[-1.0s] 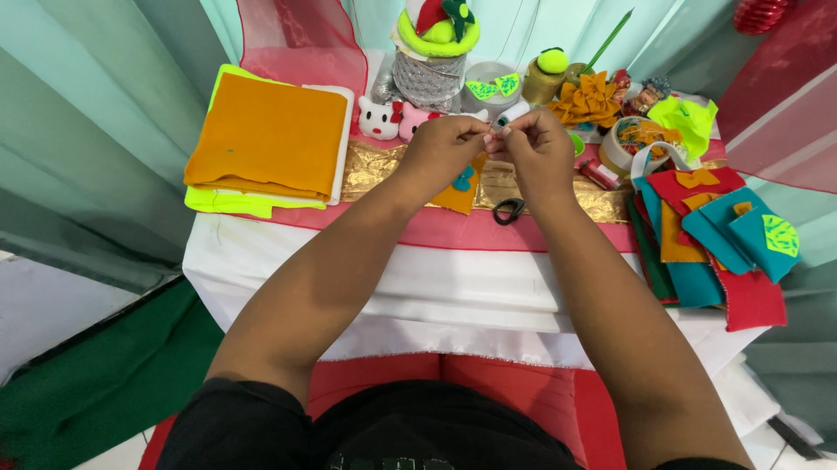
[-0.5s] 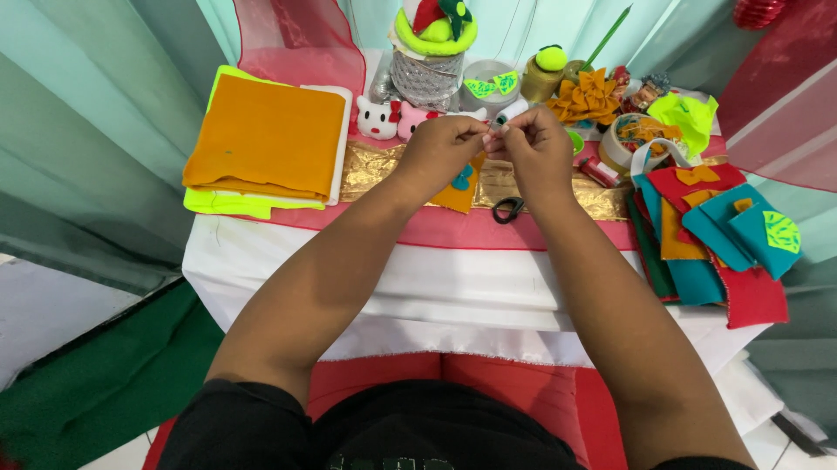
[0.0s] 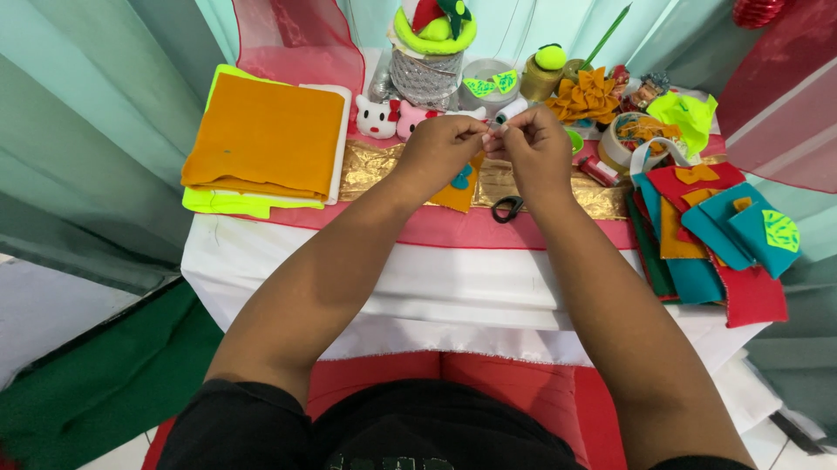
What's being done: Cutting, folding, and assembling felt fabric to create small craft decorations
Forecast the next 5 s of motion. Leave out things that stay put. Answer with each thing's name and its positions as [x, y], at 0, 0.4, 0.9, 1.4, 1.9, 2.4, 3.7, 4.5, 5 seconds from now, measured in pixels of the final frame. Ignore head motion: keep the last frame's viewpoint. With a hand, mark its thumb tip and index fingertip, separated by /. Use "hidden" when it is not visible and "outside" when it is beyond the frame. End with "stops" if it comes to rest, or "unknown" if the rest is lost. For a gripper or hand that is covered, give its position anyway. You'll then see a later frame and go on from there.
left hand: [481, 139]/[490, 138] [480, 137]/[490, 139] [477, 135]/[490, 132] [477, 125]/[486, 122] [478, 126]/[488, 122] [478, 119]/[485, 115] [481, 135]/[489, 130] [486, 125]/[494, 118] [490, 132]/[500, 125]
right hand: [506, 127]/[505, 129] [500, 131]/[498, 132] [506, 123]/[503, 118] [501, 122]/[497, 121] [511, 121]/[507, 122] [486, 124]/[485, 122] [526, 120]/[522, 124] [500, 127]/[500, 130] [499, 135]/[501, 137]

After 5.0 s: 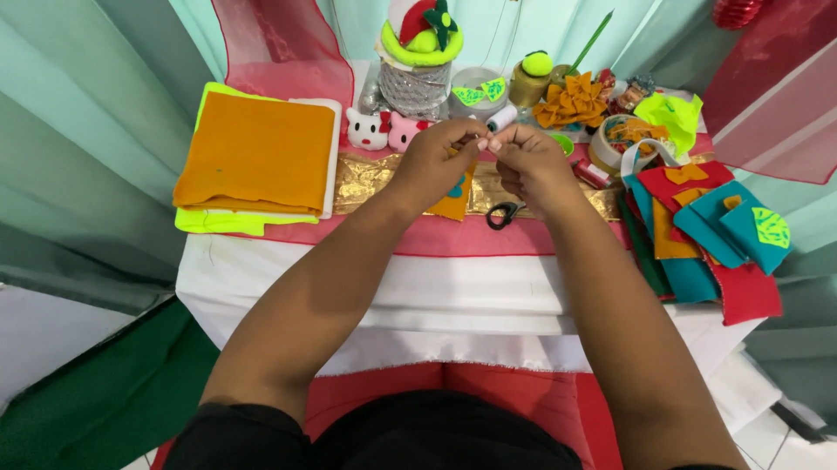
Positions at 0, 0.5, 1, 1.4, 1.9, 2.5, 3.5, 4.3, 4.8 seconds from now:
left hand: [482, 140]/[491, 133] [476, 140]/[480, 143] [485, 144]/[491, 143] [488, 146]/[489, 149] [488, 144]/[488, 150] [486, 146]/[493, 142] [487, 149]/[495, 148] [477, 146]/[489, 142] [473, 151]/[485, 150]
right hand: [490, 143]/[493, 145] [494, 144]/[492, 140] [507, 131]/[507, 136] [500, 133]/[499, 139] [498, 137]/[496, 138] [493, 136]/[495, 137] [494, 135]/[496, 134] [490, 139]/[495, 131] [486, 142]/[489, 142]

